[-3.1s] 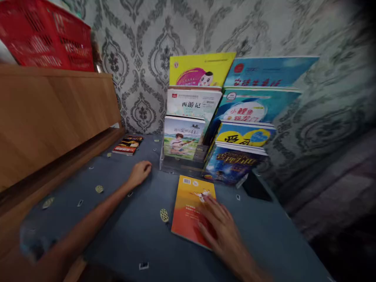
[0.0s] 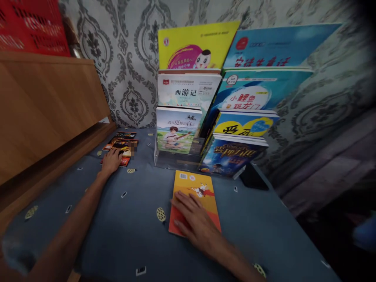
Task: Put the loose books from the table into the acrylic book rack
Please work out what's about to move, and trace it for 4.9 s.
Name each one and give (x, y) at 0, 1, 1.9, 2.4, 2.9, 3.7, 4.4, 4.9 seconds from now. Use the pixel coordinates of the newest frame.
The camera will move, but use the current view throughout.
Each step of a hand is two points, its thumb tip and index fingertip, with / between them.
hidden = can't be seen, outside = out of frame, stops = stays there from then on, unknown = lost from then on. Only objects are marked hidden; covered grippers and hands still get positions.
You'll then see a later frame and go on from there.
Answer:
orange and yellow paperback book: (194, 202) (188, 218) (183, 248) (182, 252) (184, 263) (181, 194) (180, 186) (173, 141)
left hand: (120, 154)/(120, 150) (163, 209)/(177, 198) (146, 265)/(170, 221) outside/(170, 236) outside/(172, 247) (157, 181)/(161, 186) (159, 172)/(165, 172) (150, 132)/(156, 133)
right hand: (177, 218)/(170, 200) (196, 210)/(194, 194) outside/(190, 265) outside unknown

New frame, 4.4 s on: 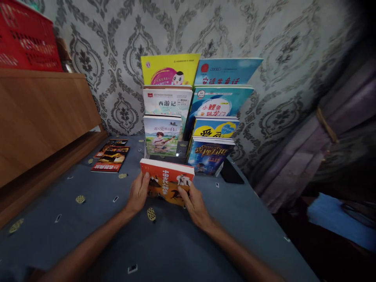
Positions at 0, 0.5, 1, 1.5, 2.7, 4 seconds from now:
orange and yellow paperback book: (167, 183) (158, 144) (162, 144) (162, 153) stops
left hand: (148, 172)/(154, 172) (138, 137)/(144, 138) (144, 137)/(149, 143) (147, 142)/(147, 147) (146, 142)/(146, 147) (161, 146)/(165, 135)
right hand: (178, 187)/(176, 184) (170, 149)/(168, 146) (173, 147)/(170, 142) (175, 150)/(175, 148) stops

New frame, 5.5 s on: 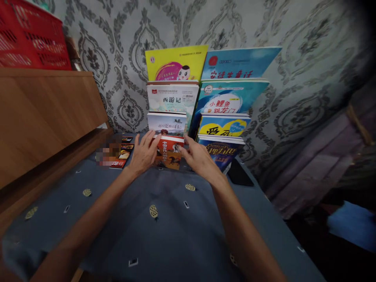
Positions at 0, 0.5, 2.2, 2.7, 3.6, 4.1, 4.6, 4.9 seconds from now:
black book with red title band (名胜典故): (116, 157) (116, 157) (135, 192) (148, 199) (158, 201) stops
left hand: (155, 148)/(161, 134) (134, 161)/(129, 149) (131, 180)/(126, 175) (139, 188)/(139, 183) (155, 174)/(158, 175) (156, 175)/(157, 175) (159, 180)/(165, 178) (166, 191)/(178, 191)

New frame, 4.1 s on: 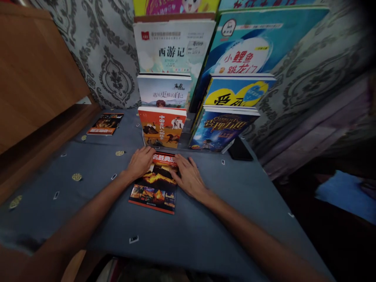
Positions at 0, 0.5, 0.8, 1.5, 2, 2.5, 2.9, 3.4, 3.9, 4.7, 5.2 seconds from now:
black book with red title band (名胜典故): (156, 181) (158, 181) (157, 180) (149, 180) (145, 177) (146, 176) (144, 176) (142, 178) (144, 177) (145, 178) (149, 173)
left hand: (152, 155)/(154, 155) (157, 160)/(162, 157) (165, 171)/(178, 170) (164, 196)/(167, 203) (170, 180)/(165, 178) (169, 180)/(164, 179) (169, 180)/(165, 177) (154, 171)/(155, 163) (154, 170)/(155, 164) (164, 172)/(160, 159) (165, 176)/(166, 164)
right hand: (172, 170)/(171, 159) (179, 165)/(171, 156) (181, 165)/(172, 155) (181, 163)/(174, 156) (179, 163)/(173, 161) (183, 160)/(176, 157) (174, 172)/(168, 170) (170, 170)/(166, 168) (171, 167)/(165, 167) (171, 165)/(163, 162) (169, 158)/(164, 156)

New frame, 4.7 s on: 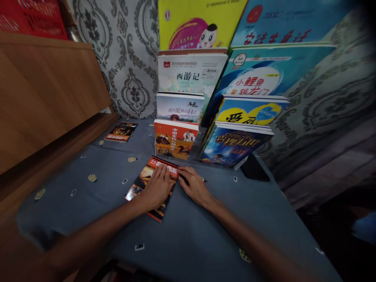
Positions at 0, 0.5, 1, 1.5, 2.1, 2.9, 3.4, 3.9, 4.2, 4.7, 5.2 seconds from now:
black book with red title band (名胜典故): (153, 186) (158, 182) (157, 182) (158, 180) (158, 183) (159, 183) (157, 182) (157, 182) (157, 183) (159, 187) (161, 183)
left hand: (172, 182)/(169, 170) (173, 187)/(175, 175) (161, 213)/(166, 199) (161, 208)/(168, 200) (162, 211)/(165, 201) (144, 193)/(149, 186) (154, 170)/(156, 164) (154, 169)/(155, 162) (152, 168)/(154, 160) (152, 165)/(153, 163) unknown
right hand: (179, 176)/(172, 172) (178, 169)/(173, 166) (177, 173)/(172, 167) (175, 197)/(166, 194) (170, 211)/(163, 210) (169, 217)/(163, 213) (164, 180)/(167, 166) (164, 178)/(172, 162) (164, 179)/(172, 163) (165, 183)/(171, 166) (172, 176)/(175, 162)

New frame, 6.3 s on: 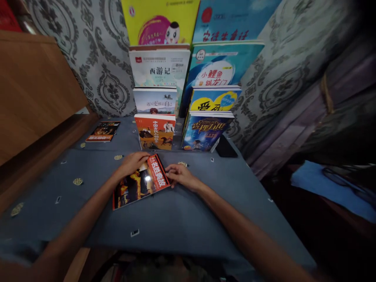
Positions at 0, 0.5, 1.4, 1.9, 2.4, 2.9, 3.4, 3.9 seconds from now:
black book with red title band (名胜典故): (140, 181) (141, 182) (141, 181) (140, 180) (151, 180) (154, 176) stops
left hand: (149, 157)/(152, 158) (166, 192)/(163, 181) (163, 188)/(162, 181) (148, 176)/(150, 173) (141, 173)/(138, 174) (143, 174)/(141, 175) (148, 179)/(148, 178) (164, 202)/(160, 191)
right hand: (163, 175)/(165, 173) (169, 172)/(165, 171) (170, 175)/(162, 174) (162, 190)/(160, 187) (172, 163)/(167, 165) (167, 167)/(163, 164) (175, 204)/(168, 194) (173, 201)/(167, 194)

